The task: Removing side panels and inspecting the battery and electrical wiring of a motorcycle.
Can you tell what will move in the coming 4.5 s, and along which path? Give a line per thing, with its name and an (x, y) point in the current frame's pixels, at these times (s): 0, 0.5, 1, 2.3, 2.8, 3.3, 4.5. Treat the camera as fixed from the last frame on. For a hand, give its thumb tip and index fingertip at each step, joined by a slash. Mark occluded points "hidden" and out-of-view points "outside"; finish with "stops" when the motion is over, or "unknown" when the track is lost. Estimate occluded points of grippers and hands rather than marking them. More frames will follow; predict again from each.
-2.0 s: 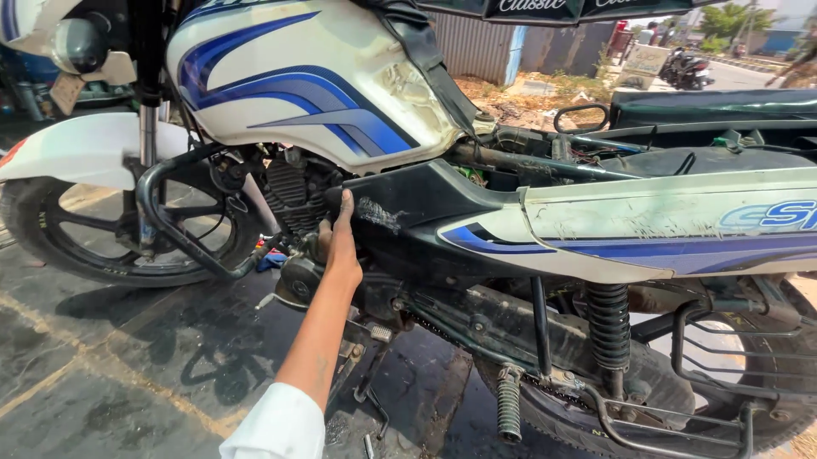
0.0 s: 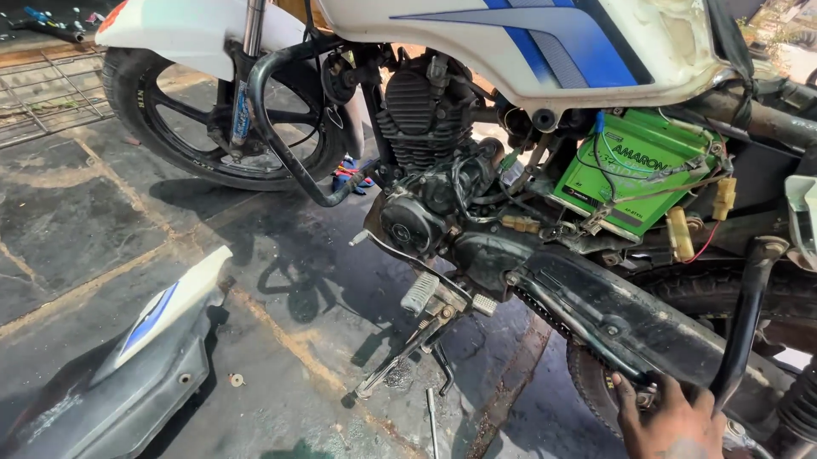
orange-handled screwdriver: hidden outside hidden outside outside (424, 436) hidden
right hand: (617, 378)/(658, 370) (615, 422)/(665, 381) (622, 415)/(665, 373) outside outside outside/(434, 446) (533, 199)/(559, 203)

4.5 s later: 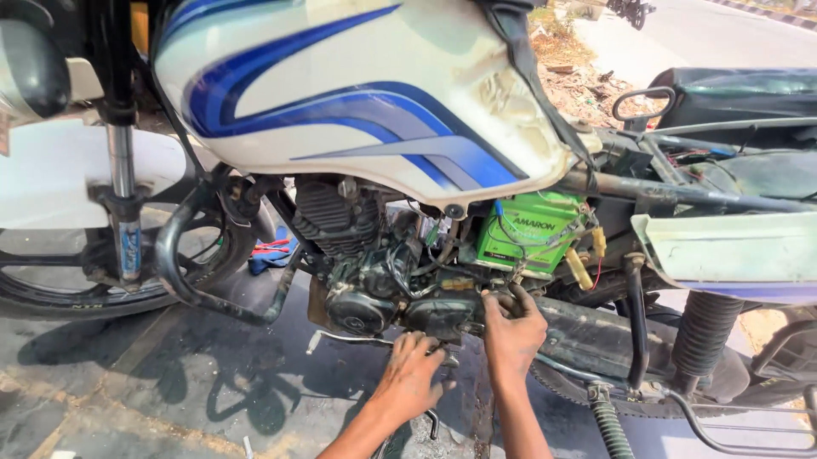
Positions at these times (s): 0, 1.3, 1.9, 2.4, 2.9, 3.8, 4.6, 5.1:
small black relay with wires: (508, 301) (543, 321) (540, 330) (549, 333) (549, 333) (535, 293) (535, 293) hidden
yellowed wire connector: (457, 284) (457, 284) (457, 284) (457, 284) (457, 284) (479, 322) (489, 336) (478, 324)
left hand: (448, 378)/(440, 353) (462, 364)/(437, 350) (453, 360)/(428, 355) (455, 363)/(432, 359) (478, 334)/(461, 289) (476, 334)/(484, 303) (482, 346)/(496, 318) (478, 337)/(487, 316)
right hand: (489, 292)/(507, 284) (533, 343)/(537, 299) (561, 343)/(531, 315) (574, 341)/(545, 327) (567, 326)/(549, 335) (498, 325)/(493, 327) (519, 335)/(499, 335) (585, 261)/(611, 254)

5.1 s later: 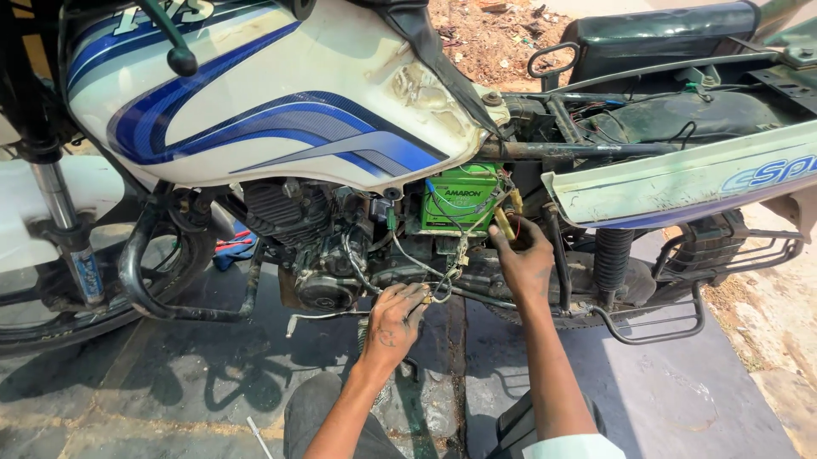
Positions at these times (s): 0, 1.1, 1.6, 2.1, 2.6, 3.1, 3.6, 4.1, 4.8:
yellowed wire connector: (424, 295) (432, 311) (419, 284) stops
long yellowish fuse holder: (504, 226) (531, 235) (543, 232) (522, 238) (510, 238) (510, 235) (526, 239) (510, 237) (506, 232)
left hand: (423, 307)/(427, 289) (440, 317)/(435, 300) (496, 254)/(496, 225) (519, 235)/(510, 215) (509, 239)/(512, 229) (514, 234)/(506, 232) (517, 235)/(525, 231) (502, 231)/(514, 221) (500, 230)/(507, 225)
right hand: (500, 228)/(521, 218) (542, 228)/(539, 233) (564, 224)/(541, 229) (539, 232)/(519, 238) (522, 245)/(517, 237) (521, 239)/(529, 213) (540, 232)/(524, 232) (525, 243)/(520, 230) (516, 245)/(518, 227)

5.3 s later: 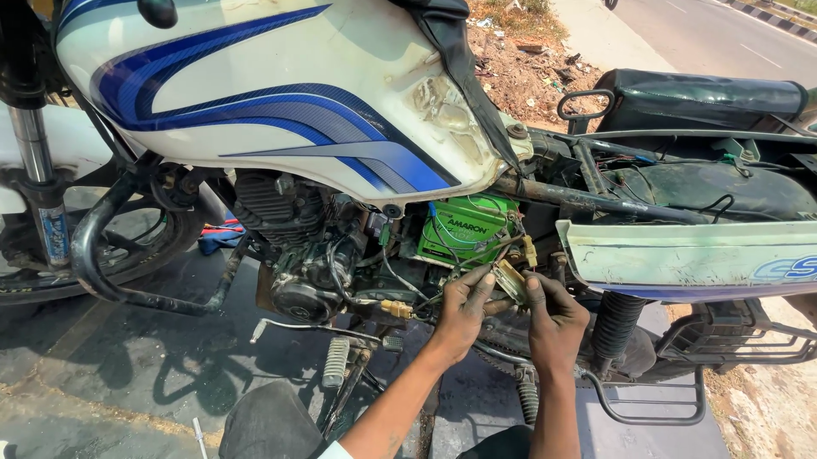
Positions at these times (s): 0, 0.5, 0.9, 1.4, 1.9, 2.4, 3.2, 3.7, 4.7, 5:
long yellowish fuse holder: (509, 282) (511, 276) (507, 271) (511, 276) (514, 279) (512, 279) (516, 283) (518, 279) (519, 275) (539, 278)
left hand: (493, 275)/(508, 261) (493, 275)/(505, 259) (507, 281)/(504, 271) (508, 289)/(508, 272) (512, 293)/(514, 275) (510, 292)/(513, 275) (519, 276)/(519, 278) (523, 272)/(516, 282) (526, 274)/(533, 282) (523, 279)/(514, 269)
right hand: (530, 281)/(529, 273) (528, 282)/(529, 270) (523, 283)/(526, 275) (526, 285)/(527, 276) (535, 285)/(534, 275) (533, 288)/(532, 277) (520, 298)/(540, 283) (545, 285)/(535, 283) (535, 282)/(532, 292) (560, 280)/(547, 298)

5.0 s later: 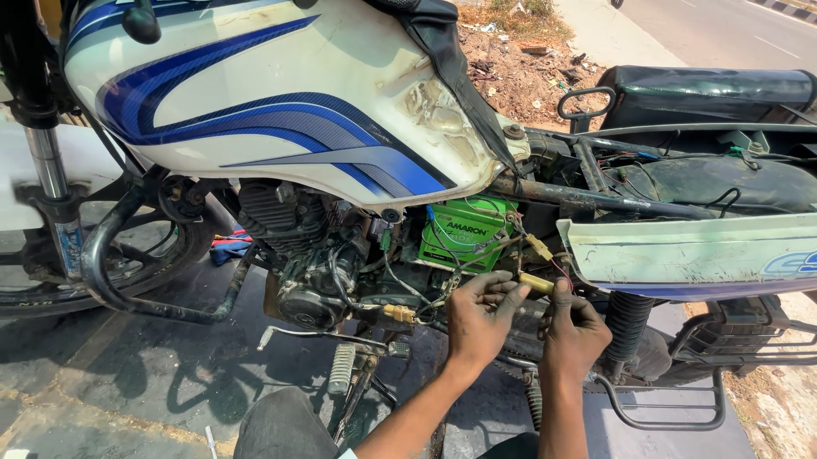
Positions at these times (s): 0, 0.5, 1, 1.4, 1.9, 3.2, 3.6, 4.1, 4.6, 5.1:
long yellowish fuse holder: (536, 283) (553, 267) hidden hidden hidden hidden hidden hidden hidden (517, 266)
left hand: (518, 285)/(510, 274) (482, 268)/(481, 256) (455, 284)/(458, 267) (482, 253)/(476, 245) (489, 244)/(494, 247) (493, 236)/(494, 237) (490, 233)/(493, 240) (494, 235)/(493, 239) (477, 270)/(478, 259) (389, 242)/(385, 235)
right hand: (558, 285)/(547, 303) (554, 273)/(584, 286) (476, 264)/(506, 248) (480, 269)/(491, 257) (482, 272)/(493, 257) (497, 264)/(490, 255) (493, 264)/(492, 256) (493, 261)/(491, 259) (514, 247)/(515, 246) (497, 255)/(505, 250)

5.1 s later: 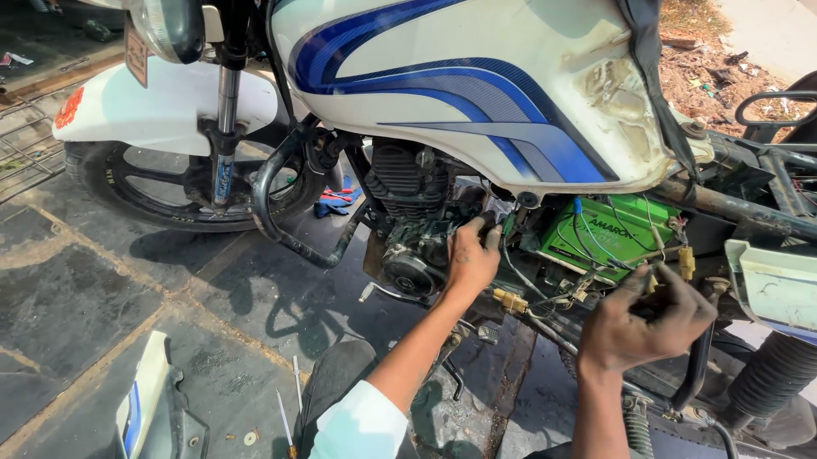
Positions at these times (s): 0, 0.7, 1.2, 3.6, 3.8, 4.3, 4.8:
green wire connector: (507, 224) (507, 223) (513, 228) (497, 238) stops
left hand: (499, 228)/(495, 220) (504, 215)/(511, 223) (511, 221)/(516, 224) outside (399, 124)/(392, 137) (429, 165)/(424, 186) (408, 169)/(431, 185)
right hand: (629, 266)/(641, 263) (498, 245)/(505, 235) (506, 242)/(507, 241) (749, 217)/(754, 225) (762, 217)/(762, 229) (765, 214)/(766, 234) (770, 208)/(767, 232)

